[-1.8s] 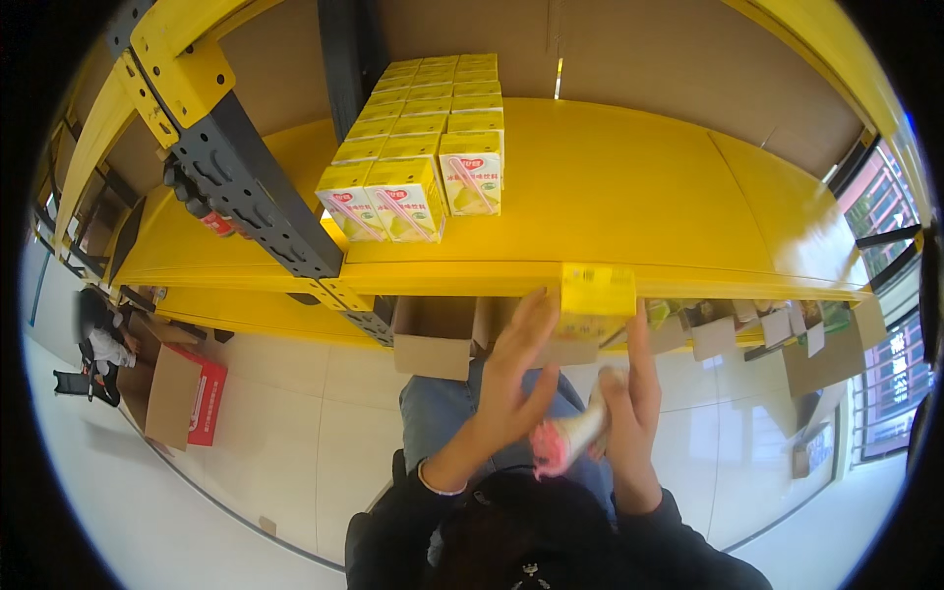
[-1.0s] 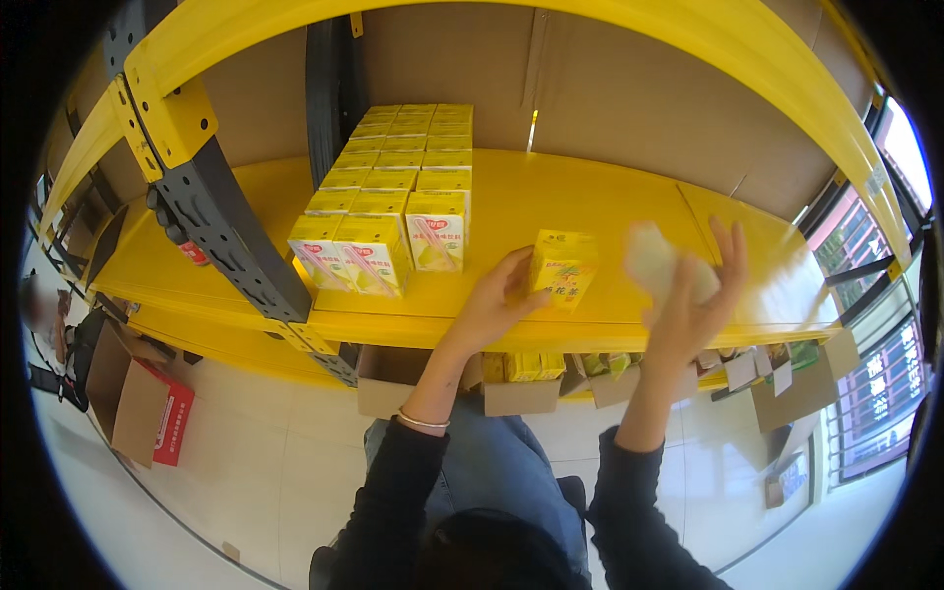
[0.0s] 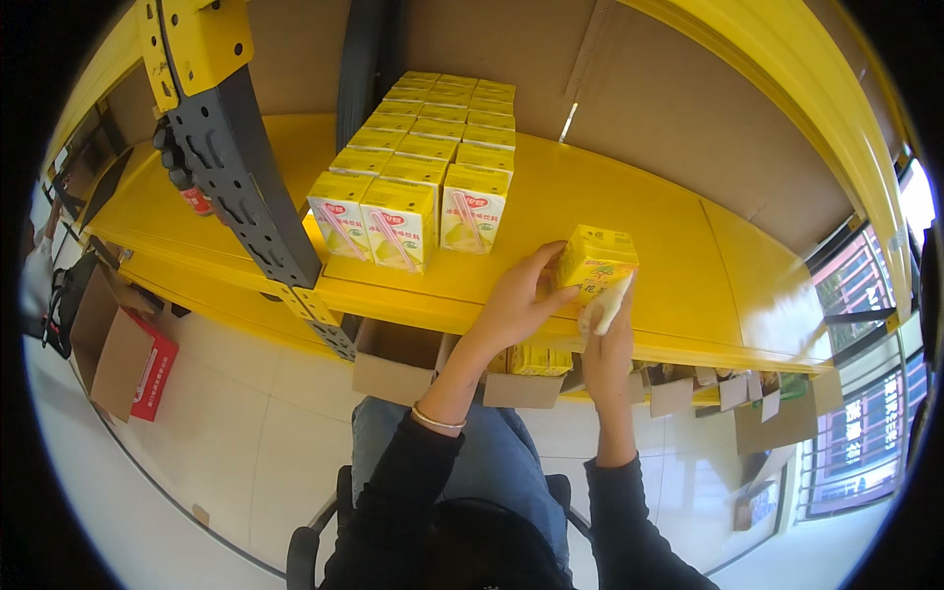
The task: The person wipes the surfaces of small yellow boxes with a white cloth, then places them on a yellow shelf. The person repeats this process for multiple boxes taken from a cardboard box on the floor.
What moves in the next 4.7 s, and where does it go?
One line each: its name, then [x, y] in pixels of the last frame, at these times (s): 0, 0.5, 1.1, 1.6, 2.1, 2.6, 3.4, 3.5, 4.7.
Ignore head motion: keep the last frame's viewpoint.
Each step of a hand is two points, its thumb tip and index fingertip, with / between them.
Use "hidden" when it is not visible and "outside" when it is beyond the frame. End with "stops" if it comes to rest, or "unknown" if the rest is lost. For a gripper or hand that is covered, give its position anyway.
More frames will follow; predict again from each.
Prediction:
small yellow drink carton: [596, 263] [589, 251] [598, 256] [582, 253] [578, 260] [554, 246] [565, 253] [565, 252] [580, 232]
white cloth with pink edging: [606, 305] [619, 279] [622, 292] [628, 250] [616, 237] [584, 276] [608, 299] [600, 294] [600, 293]
left hand: [572, 290]/[564, 244] [571, 286]/[564, 241] [565, 285]/[557, 236] [581, 300]/[547, 231] [574, 291]/[554, 232] [560, 284]/[543, 230] [563, 282]/[555, 237] [563, 282]/[553, 237] [558, 279]/[544, 243]
right hand: [602, 312]/[631, 269] [601, 327]/[594, 275] [622, 305]/[624, 268] [635, 269]/[642, 232] [626, 255]/[622, 227] [582, 278]/[566, 252] [601, 287]/[604, 264] [594, 289]/[600, 261] [604, 287]/[604, 243]

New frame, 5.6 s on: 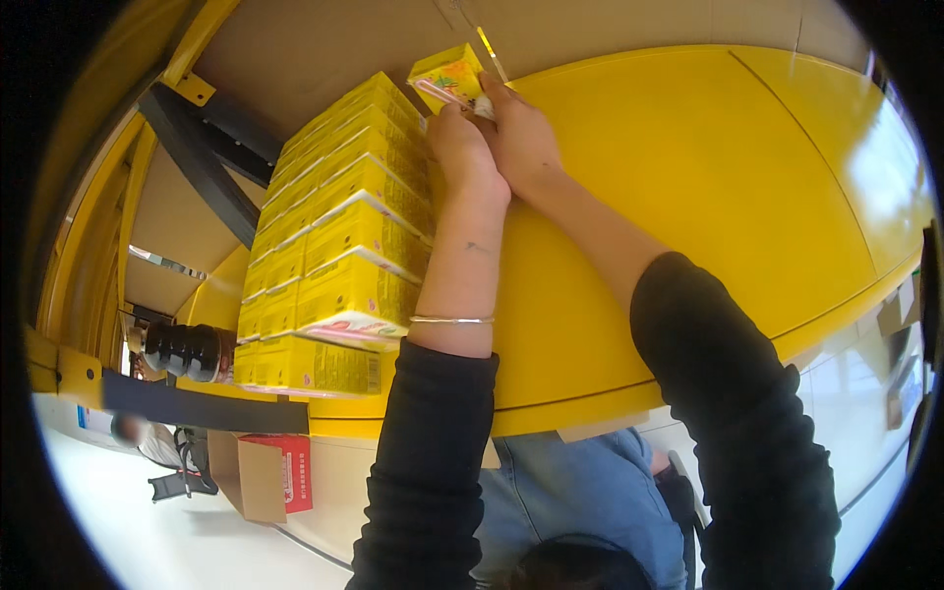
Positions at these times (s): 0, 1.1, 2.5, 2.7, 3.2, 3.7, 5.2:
small yellow drink carton: [448, 83] [424, 79] hidden hidden hidden [403, 103] [403, 103]
small yellow drink carton: hidden hidden hidden hidden [601, 364] [593, 376] [576, 295]
white cloth with pink edging: [484, 106] [460, 100] [609, 436] [611, 433] [609, 435] [595, 447] [709, 372]
left hand: [451, 100]/[467, 92] [433, 102]/[450, 93] [593, 360]/[588, 337] [603, 359]/[598, 329] [604, 375]/[597, 340] [582, 385]/[586, 347] [575, 346]/[531, 251]
right hand: [475, 115]/[487, 71] [447, 119]/[448, 84] [634, 404]/[613, 386] [634, 397]/[610, 380] [633, 396]/[606, 379] [628, 416]/[598, 396] [835, 346]/[787, 239]

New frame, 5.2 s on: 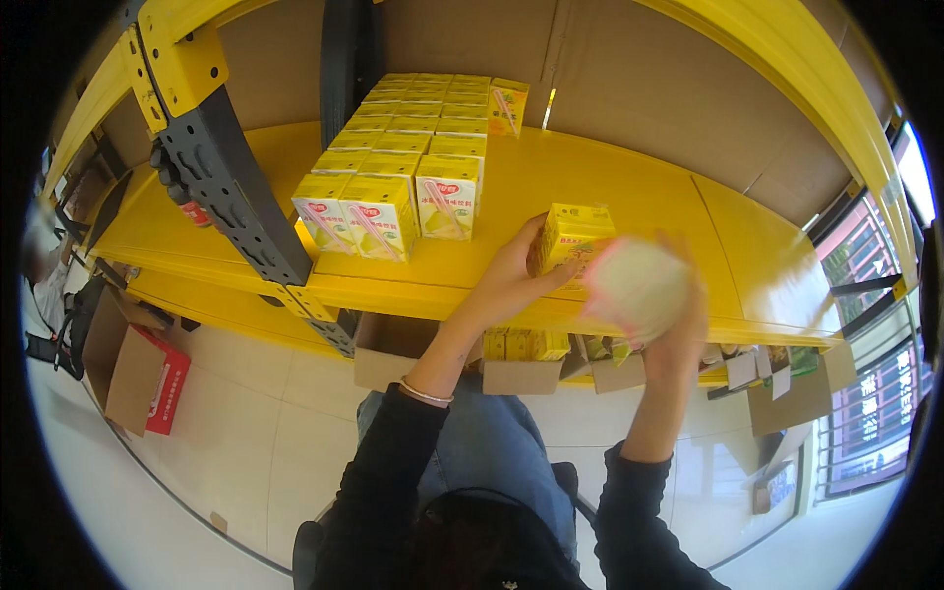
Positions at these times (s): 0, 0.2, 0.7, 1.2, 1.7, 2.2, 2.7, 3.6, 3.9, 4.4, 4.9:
small yellow drink carton: [574, 240] [579, 245] [560, 242] [583, 240] [581, 239] [578, 237] [570, 237] [554, 233] [539, 235] [557, 233] [566, 243]
white cloth with pink edging: [637, 289] [704, 237] [609, 229] [662, 256] [586, 289] [617, 254] [657, 225] [586, 261] [581, 275] [605, 326] [600, 242]
left hand: [569, 262]/[554, 215] [572, 265]/[562, 226] [567, 269]/[558, 230] [573, 263]/[567, 228] [563, 283]/[564, 224] [551, 264]/[548, 209] [565, 268]/[542, 212] [563, 264]/[547, 213] [549, 249]/[539, 217] [563, 265]/[543, 211] [562, 275]/[548, 217]
right hand: [701, 272]/[682, 238] [679, 251]/[699, 208] [584, 254]/[577, 206] [648, 267]/[639, 239] [581, 321]/[566, 290] [617, 270]/[639, 227] [642, 253]/[653, 207] [593, 274]/[583, 237] [581, 284]/[574, 239] [626, 317]/[615, 291] [591, 253]/[576, 228]

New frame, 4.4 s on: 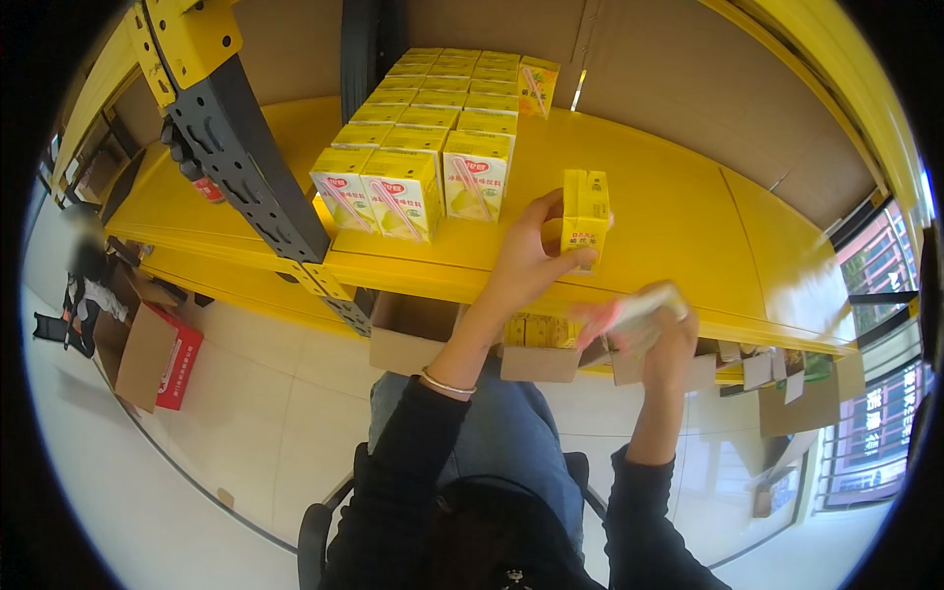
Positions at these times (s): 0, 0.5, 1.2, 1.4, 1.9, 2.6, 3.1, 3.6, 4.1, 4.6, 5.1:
small yellow drink carton: [586, 218] [597, 228] [587, 197] [589, 181] [552, 110] [534, 93] [532, 95] [530, 94] [531, 105] stops
white cloth with pink edging: [630, 317] [628, 229] [594, 262] [586, 239] [565, 138] [550, 115] [548, 115] [541, 114] [558, 161] [579, 231] [575, 361]
left hand: [591, 252]/[571, 194] [589, 262]/[577, 201] [550, 237]/[538, 213] [548, 217]/[542, 202] [555, 129]/[540, 118] [549, 117]/[508, 101] [548, 116]/[512, 103] [550, 117]/[507, 108] [555, 117]/[515, 106] [569, 216]/[558, 198] [520, 323]/[532, 318]
right hand: [651, 310]/[642, 282] [618, 241]/[604, 213] [592, 232]/[605, 211] [589, 210]/[602, 191] [553, 141]/[566, 128] [539, 126]/[548, 110] [537, 125]/[551, 107] [528, 119]/[543, 88] [539, 122]/[544, 118] [576, 221]/[567, 217] [577, 367]/[572, 351]

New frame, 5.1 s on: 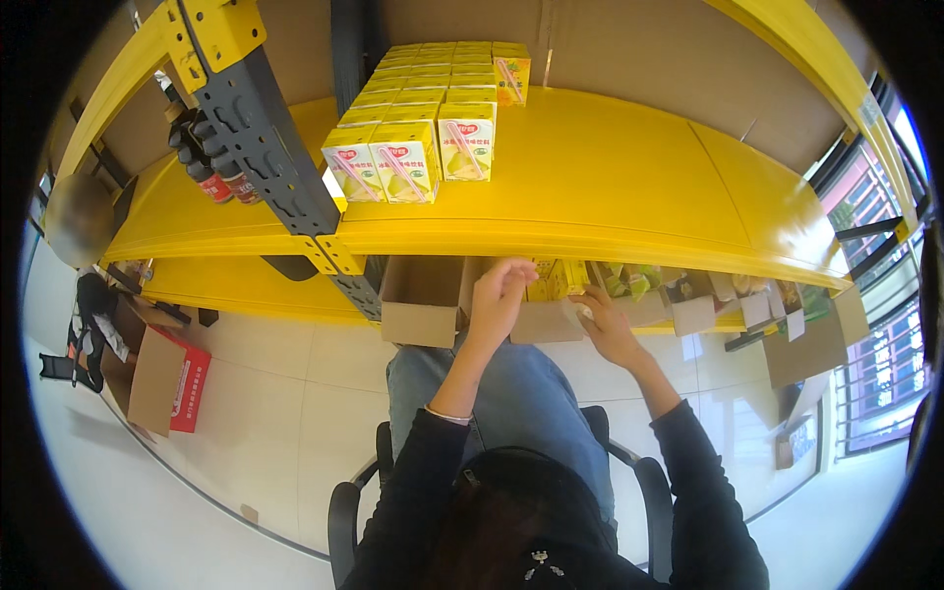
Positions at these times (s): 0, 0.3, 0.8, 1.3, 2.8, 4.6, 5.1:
small yellow drink carton: [575, 276] [575, 276] [579, 280] [598, 289] [584, 169] [589, 159] [579, 157]
white cloth with pink edging: [580, 311] [566, 312] [585, 324] [601, 351] [636, 136] [603, 218] [608, 200]
left hand: [523, 274]/[534, 269] [543, 292]/[545, 283] [580, 294]/[569, 277] [592, 326]/[585, 290] [594, 183]/[576, 151] [585, 175]/[572, 148] [573, 172]/[557, 143]
right hand: [582, 316]/[576, 302] [574, 305]/[568, 291] [578, 313]/[569, 301] [599, 344]/[584, 330] [650, 155]/[646, 123] [608, 254]/[581, 224] [611, 215]/[605, 178]

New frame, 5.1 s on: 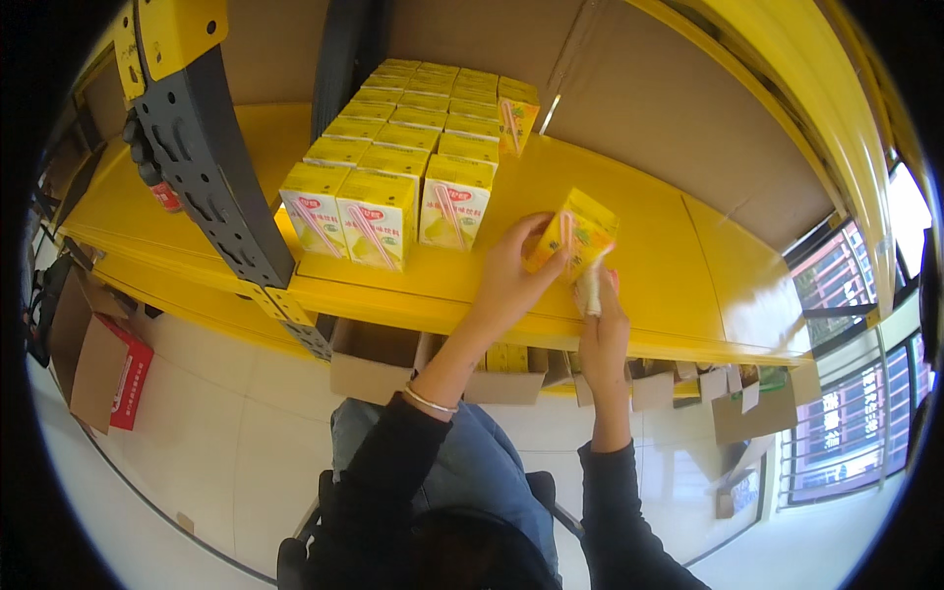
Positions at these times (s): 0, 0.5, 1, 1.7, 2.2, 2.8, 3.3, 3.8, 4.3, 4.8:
small yellow drink carton: [574, 237] [575, 232] [564, 240] [526, 241] [523, 239] [569, 249] [573, 209] [547, 177] [510, 136] [508, 134]
white cloth with pink edging: [594, 288] [616, 228] [606, 254] [578, 256] [548, 337] [570, 306] [587, 239] [566, 206] [534, 165] [532, 162]
left hand: [563, 253]/[550, 214] [578, 265]/[552, 208] [576, 267]/[561, 225] [523, 241]/[526, 212] [534, 248]/[524, 216] [537, 230]/[561, 210] [548, 232]/[540, 205] [545, 213]/[519, 185] [524, 163]/[479, 146] [529, 163]/[481, 149]
right hand: [595, 304]/[597, 263] [610, 258]/[604, 226] [600, 257]/[598, 223] [568, 255]/[559, 232] [563, 336]/[556, 318] [539, 334]/[577, 285] [577, 249]/[597, 217] [555, 199]/[568, 182] [524, 166]/[534, 145] [515, 161]/[527, 138]

